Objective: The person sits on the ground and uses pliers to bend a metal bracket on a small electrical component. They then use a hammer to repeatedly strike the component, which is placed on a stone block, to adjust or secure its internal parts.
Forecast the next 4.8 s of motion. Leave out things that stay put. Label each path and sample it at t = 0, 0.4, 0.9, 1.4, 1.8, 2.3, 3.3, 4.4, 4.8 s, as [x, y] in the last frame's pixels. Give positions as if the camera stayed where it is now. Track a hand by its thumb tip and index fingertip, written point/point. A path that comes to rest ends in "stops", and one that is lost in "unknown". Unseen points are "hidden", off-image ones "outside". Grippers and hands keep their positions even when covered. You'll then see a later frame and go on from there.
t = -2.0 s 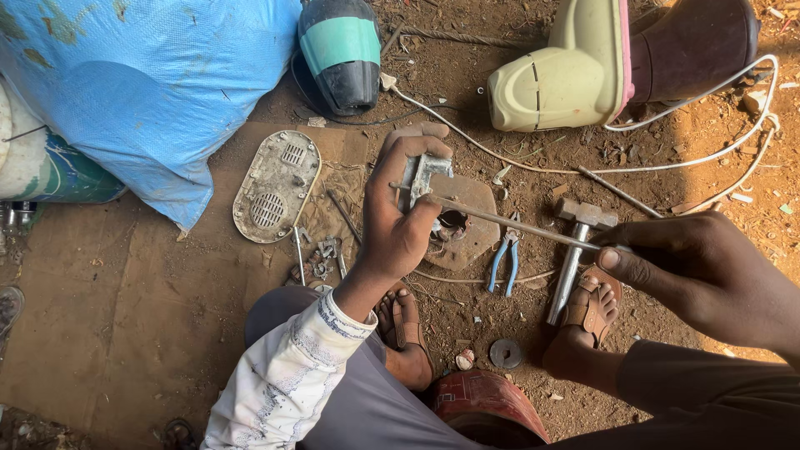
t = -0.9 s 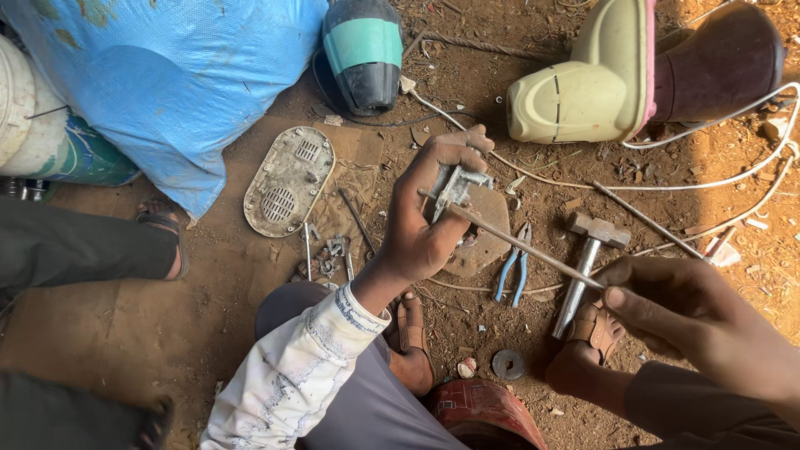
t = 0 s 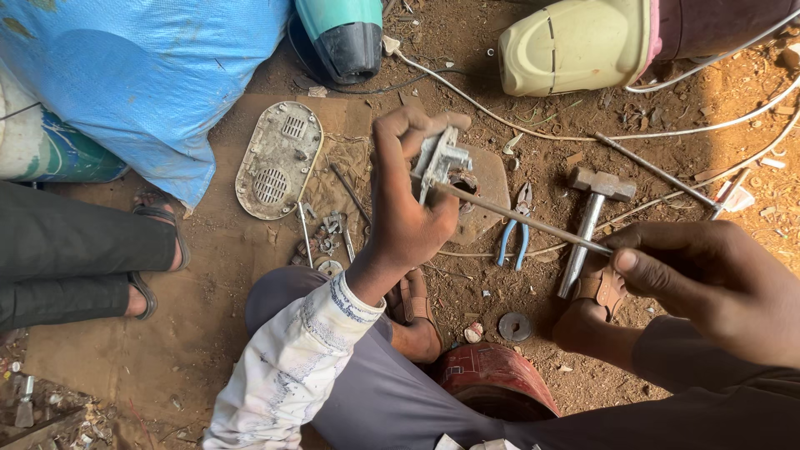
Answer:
curved grey metal bracket: [440, 162] [431, 164] [443, 167] [447, 181] [450, 189] [455, 187] [472, 181] [466, 184] [465, 180]
long thin screwdriver: [531, 222] [517, 215] [519, 224] [505, 221] [513, 219] [520, 221] [524, 208] [525, 228] [523, 225]
left hand: [440, 184]/[426, 124] [428, 174]/[433, 165] [431, 184]/[442, 164] [439, 180]/[457, 165] [449, 190]/[455, 179] [449, 190]/[458, 178] [471, 178]/[469, 171] [454, 194]/[469, 177] [452, 192]/[465, 174]
right hand: [621, 260]/[619, 268] [604, 258]/[616, 272] [598, 278]/[593, 299] [584, 253]/[618, 305] [575, 250]/[584, 269] [593, 251]/[647, 299] [591, 241]/[645, 293] [589, 269]/[601, 295] [575, 265]/[594, 284]

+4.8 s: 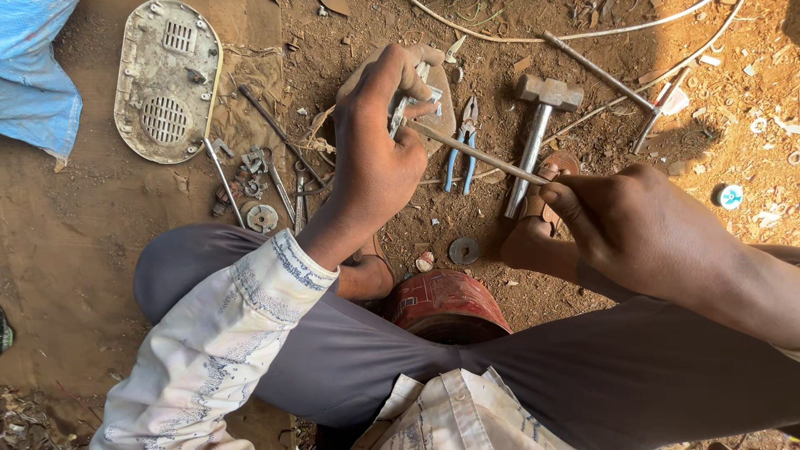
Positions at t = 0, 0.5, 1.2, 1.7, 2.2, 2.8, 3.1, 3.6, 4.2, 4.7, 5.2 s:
curved grey metal bracket: [412, 106] [421, 107] [408, 117] [324, 44] [305, 35] [318, 59] [310, 64] [313, 59] [335, 53] [376, 75] [391, 90]
long thin screwdriver: [482, 156] [485, 150] [494, 152] hidden hidden [464, 180] stops
blue-handled pliers: [464, 145] [464, 145] [464, 145] [464, 145] [464, 145] [464, 145] [464, 145] [459, 136] [539, 43] [430, 273] [445, 248]
left hand: [399, 123]/[413, 98] [408, 115]/[423, 88] [404, 126]/[415, 104] [321, 50]/[314, 21] [230, 17]/[183, 58] [247, 3]/[238, 50] [267, 8]/[264, 64] [272, 21]/[251, 56] [329, 72]/[320, 17] [377, 93]/[361, 63] [433, 122]/[387, 86]
right hand: [541, 199]/[559, 217] [571, 193]/[579, 210] [563, 191]/[600, 198] [645, 62]/[620, 71] [466, 213]/[460, 210] [486, 179]/[502, 166] [439, 179]/[481, 154] [461, 157]/[469, 164] [583, 132]/[532, 98] [555, 312]/[495, 291] [569, 293]/[489, 248]

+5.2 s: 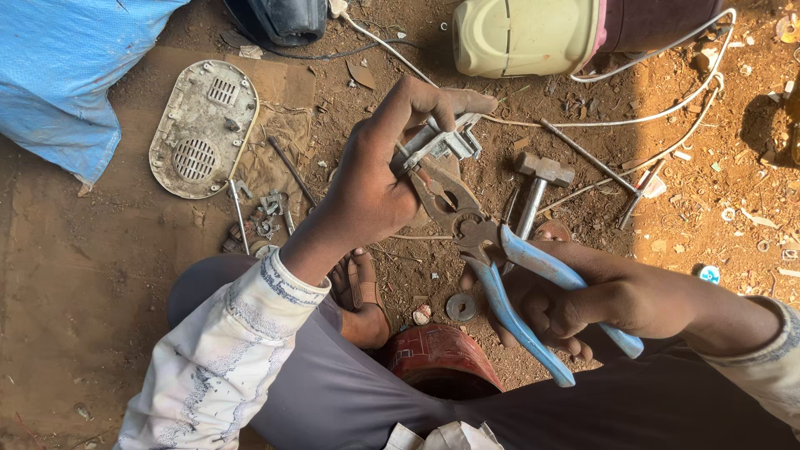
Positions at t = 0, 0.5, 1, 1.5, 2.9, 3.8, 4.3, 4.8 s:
curved grey metal bracket: [440, 140] [444, 149] [454, 147] [479, 118] [447, 135] [479, 127] [481, 129] [487, 131]
blue-handled pliers: [500, 254] [506, 257] [514, 267] [546, 239] [519, 212] [533, 240] stops
left hand: [470, 168]/[439, 136] [460, 167]/[449, 140] [429, 184]/[457, 111] [440, 193]/[451, 154] [437, 126]/[422, 165] [434, 129]/[433, 175] [432, 133]/[437, 175] [439, 135]/[436, 176]
right hand: [575, 327]/[501, 284] [580, 331]/[496, 284] [576, 351]/[491, 310] [608, 322]/[520, 277] [549, 279]/[527, 211] [612, 330]/[478, 269] [600, 330]/[491, 284] [590, 334]/[499, 289]

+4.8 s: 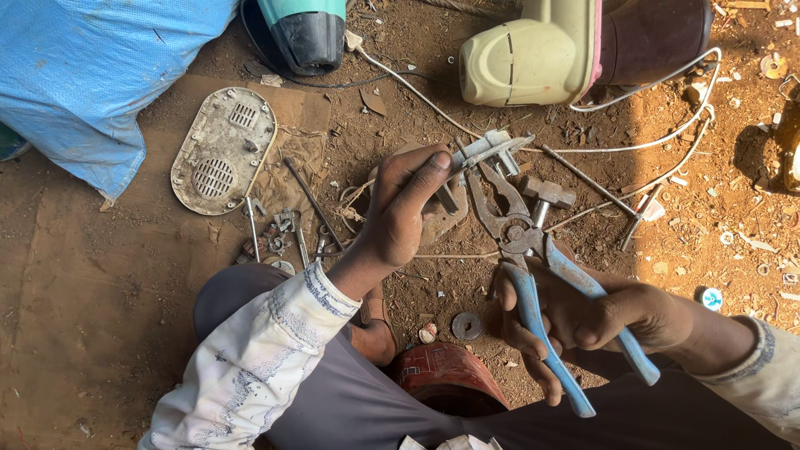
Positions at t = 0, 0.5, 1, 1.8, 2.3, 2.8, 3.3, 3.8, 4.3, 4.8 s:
curved grey metal bracket: [488, 153] [482, 153] [481, 161] [464, 158] [459, 163] [453, 132] [460, 99] [498, 95] [508, 102] [491, 99]
blue-handled pliers: [534, 256] [528, 257] [527, 268] [525, 263] [521, 231] [529, 237] [531, 258] [543, 260] [535, 263] [522, 266]
left hand: [443, 157]/[440, 195] [441, 161]/[439, 195] [441, 172]/[433, 201] [468, 195]/[458, 195] [453, 162]/[444, 187] [458, 166]/[441, 190] [461, 178]/[453, 164] [437, 187]/[462, 163] [426, 183]/[454, 169] [430, 183]/[446, 172]
right hand: [587, 341]/[501, 301] [588, 313]/[491, 306] [564, 270]/[526, 329] [527, 297]/[532, 296] [519, 262]/[530, 250] [543, 269]/[508, 250] [580, 320]/[499, 300] [596, 308]/[529, 299] [550, 295]/[527, 298] [532, 294]/[520, 307]

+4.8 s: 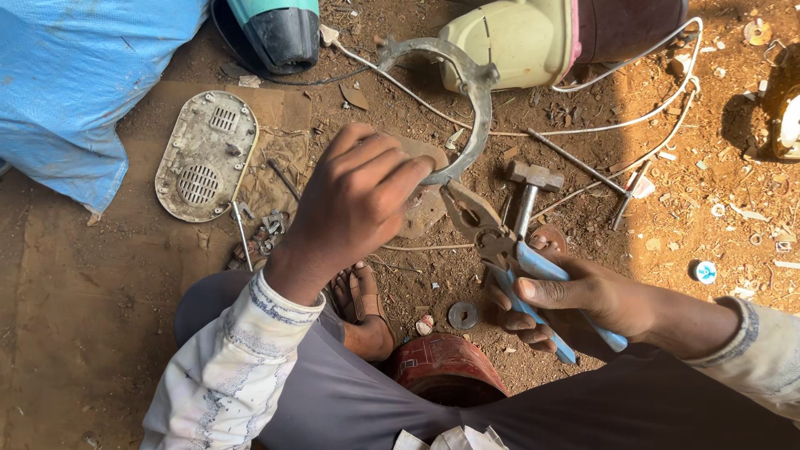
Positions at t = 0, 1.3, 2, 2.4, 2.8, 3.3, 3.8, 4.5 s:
curved grey metal bracket: [472, 85] [505, 105] [494, 111] [482, 102] [444, 132] [431, 148] [450, 160] [449, 161]
blue-handled pliers: [510, 256] [527, 278] [522, 275] [525, 275] [518, 259] [516, 259] [516, 259] [525, 258]
left hand: [413, 175]/[429, 163] [401, 194]/[442, 176] [398, 194]/[425, 178] [416, 198]/[427, 180] [457, 217]/[456, 181] [405, 148]/[414, 173] [418, 156]/[419, 193] [426, 165]/[421, 197]
right hand: [521, 285]/[510, 298] [601, 351]/[487, 332] [581, 324]/[527, 344] [562, 302]/[530, 329] [520, 302]/[504, 310] [550, 322]/[491, 280] [566, 331]/[471, 290] [582, 327]/[511, 315]

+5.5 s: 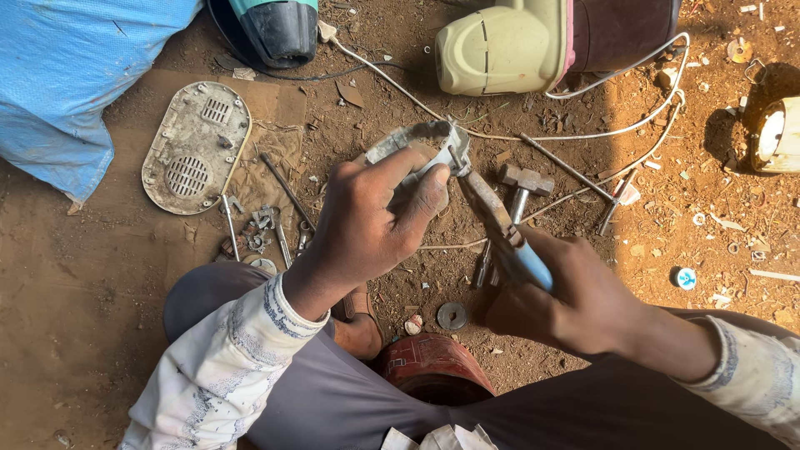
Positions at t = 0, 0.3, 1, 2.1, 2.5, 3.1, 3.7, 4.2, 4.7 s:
curved grey metal bracket: [431, 144] [359, 143] [227, 180] [235, 178] stops
blue-handled pliers: [509, 234] [492, 232] [494, 256] [463, 173] stops
copper-wound motor stator: [394, 178] [394, 178] [394, 178] [394, 178] [398, 176] [406, 193] [401, 194] stops
left hand: [444, 174]/[435, 183] [380, 121]/[360, 156] [224, 191]/[225, 187] [418, 174]/[399, 146] [414, 187]/[391, 157] [410, 183]/[400, 178] [389, 173]/[385, 188] [386, 178]/[392, 184] [383, 188]/[377, 196]
right hand: [522, 288]/[505, 269] [503, 263]/[501, 247] [529, 275]/[536, 266] [400, 398]/[394, 371] [394, 388]/[391, 355] [389, 355]/[392, 334] [417, 202]/[418, 202] [417, 194]/[413, 205] [417, 194]/[412, 197]

